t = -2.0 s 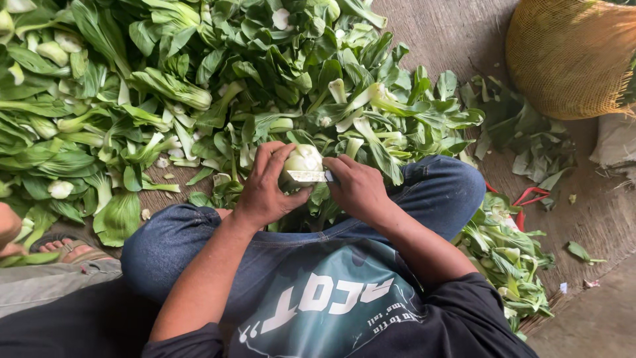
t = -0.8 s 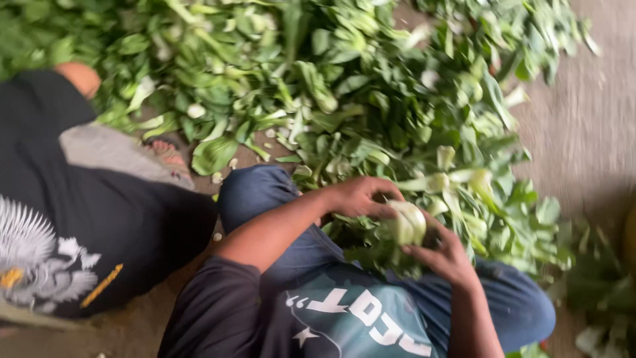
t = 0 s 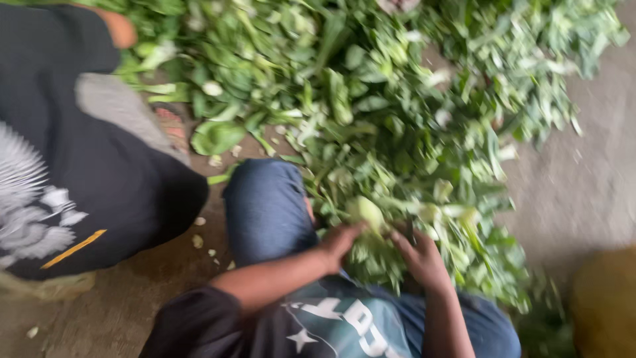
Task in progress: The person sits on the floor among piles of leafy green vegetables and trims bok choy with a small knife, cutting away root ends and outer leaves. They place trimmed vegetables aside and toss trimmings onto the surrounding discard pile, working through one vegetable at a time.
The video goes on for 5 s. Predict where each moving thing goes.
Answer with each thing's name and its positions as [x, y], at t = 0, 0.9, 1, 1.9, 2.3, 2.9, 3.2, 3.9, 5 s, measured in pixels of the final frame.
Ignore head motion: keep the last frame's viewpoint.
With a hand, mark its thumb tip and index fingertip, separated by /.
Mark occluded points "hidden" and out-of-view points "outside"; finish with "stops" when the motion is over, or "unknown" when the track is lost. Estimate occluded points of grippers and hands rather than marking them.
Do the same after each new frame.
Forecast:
small knife: hidden hidden hidden [400, 249] [394, 252] [422, 256] [411, 265] hidden [434, 214]
bok choy head: hidden hidden hidden [398, 233] [397, 240] [398, 238] [390, 234] [386, 244] [362, 172]
left hand: [364, 216]/[373, 213] [379, 180]/[377, 162] [382, 188]/[380, 167] [390, 249]/[405, 213] [387, 256]/[406, 224] [391, 260]/[406, 223] [386, 257]/[400, 218] [389, 251]/[395, 227] [343, 148]/[359, 156]
right hand: [396, 235]/[397, 222] [422, 149]/[427, 151] [431, 151]/[438, 152] [413, 263]/[420, 238] [403, 263]/[412, 242] [415, 258]/[419, 247] [387, 263]/[406, 234] [384, 272]/[398, 241] [415, 222]/[413, 215]

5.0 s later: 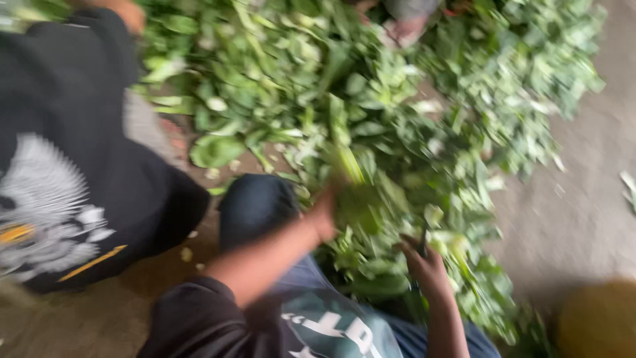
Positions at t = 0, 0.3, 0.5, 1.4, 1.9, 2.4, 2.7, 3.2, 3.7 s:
small knife: [424, 239] [426, 246] [428, 251] [433, 271] [437, 275] [469, 314] [448, 304] [416, 289] [399, 283]
bok choy head: hidden hidden hidden hidden [429, 261] [455, 284] [408, 267] [404, 258] [408, 270]
left hand: [341, 170]/[356, 178] [284, 77]/[299, 91] [358, 167]/[359, 164] [333, 257]/[349, 245] [363, 243]/[363, 226] [392, 266]/[406, 245] [400, 276]/[418, 253] [400, 279]/[411, 247] [403, 294]/[416, 259]
right hand: [406, 245]/[404, 239] [416, 228]/[417, 219] [393, 225]/[390, 216] [400, 246]/[400, 233] [425, 276]/[443, 260] [445, 300]/[470, 277] [405, 286]/[419, 258] [419, 303]/[429, 280] [402, 294]/[414, 278]

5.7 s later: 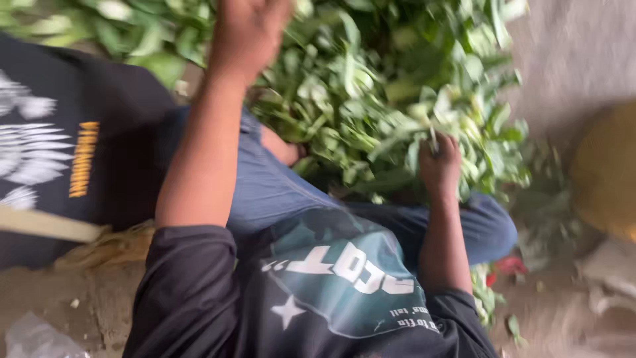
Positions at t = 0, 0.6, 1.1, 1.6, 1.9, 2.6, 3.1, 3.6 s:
small knife: [433, 142] hidden hidden [348, 158] [366, 164] [427, 184] [422, 173] [411, 189]
bok choy head: hidden hidden hidden [313, 138] [332, 128] [406, 160] [410, 184] [414, 176]
right hand: [426, 142]/[432, 134] [366, 153]/[367, 135] [384, 164]/[396, 146] [356, 167]/[364, 155] [360, 153]/[369, 135] [427, 188]/[437, 161] [427, 188]/[429, 166] [419, 196]/[427, 166]

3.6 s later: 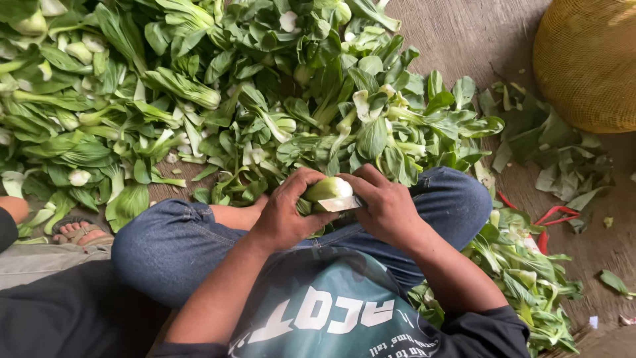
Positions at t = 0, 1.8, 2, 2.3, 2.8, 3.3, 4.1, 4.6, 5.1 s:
small knife: [341, 203] [332, 167] [301, 187] [309, 199] [377, 154] [356, 176] [319, 214] [314, 210] [333, 184]
bok choy bunch: hidden hidden hidden hidden hidden [269, 188] [293, 190] [300, 199] [302, 205]
right hand: [355, 204]/[341, 176] [327, 177]/[328, 164] [320, 196]/[323, 181] [325, 205]/[327, 185] [360, 182]/[361, 176] [332, 191]/[336, 164] [334, 213]/[326, 186] [326, 213]/[321, 188] [335, 199]/[333, 180]

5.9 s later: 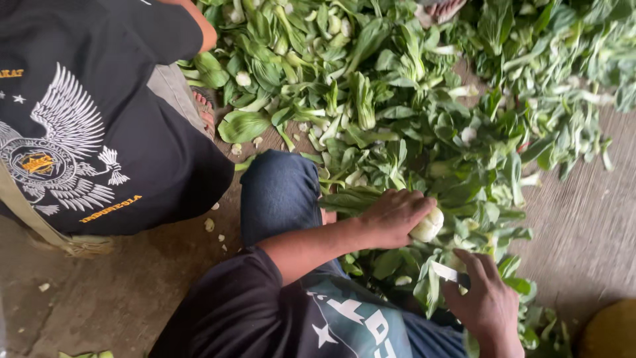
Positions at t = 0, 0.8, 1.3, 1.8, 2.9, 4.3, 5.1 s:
small knife: [450, 274] [393, 235] [371, 220] [366, 272] [395, 276] [459, 304] hidden
small bok choy head: hidden hidden hidden hidden hidden [427, 299] [366, 201]
left hand: [408, 234]/[425, 199] [386, 89]/[377, 86] [341, 174]/[339, 170] [356, 221]/[360, 215] [376, 264]/[393, 246] [387, 247]/[390, 233] [376, 214]/[378, 194]
right hand: [447, 282]/[458, 253] [421, 226]/[429, 215] [383, 236]/[384, 217] [385, 285]/[382, 267] [411, 287]/[417, 261] [430, 300]/[430, 276] [418, 209]/[416, 209]

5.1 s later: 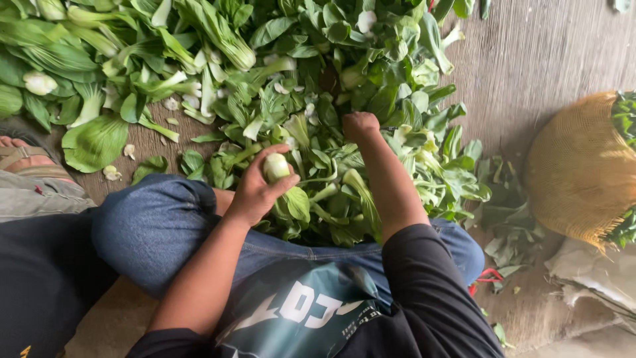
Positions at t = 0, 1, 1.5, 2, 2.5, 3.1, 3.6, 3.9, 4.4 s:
small bok choy head: [276, 168] [289, 180] [299, 167] [320, 190] [334, 217] [336, 235] [325, 231] [317, 222] [286, 164]
large bok choy head: hidden hidden [373, 131] [342, 185] [359, 202] [358, 214] [349, 214] [341, 212] [316, 166]
left hand: [294, 179]/[287, 151] [304, 192]/[298, 165] [318, 182]/[316, 153] [341, 207]/[347, 172] [348, 218]/[357, 186] [335, 230]/[359, 207] [333, 225]/[347, 202] [324, 227]/[341, 197] [308, 179]/[307, 153]
right hand: [345, 126]/[344, 125] [366, 106]/[360, 127] [378, 153]/[393, 122] [344, 212]/[342, 190] [369, 224]/[378, 198] [359, 229]/[367, 203] [355, 217]/[360, 197] [346, 230]/[353, 194] [342, 211]/[363, 173]

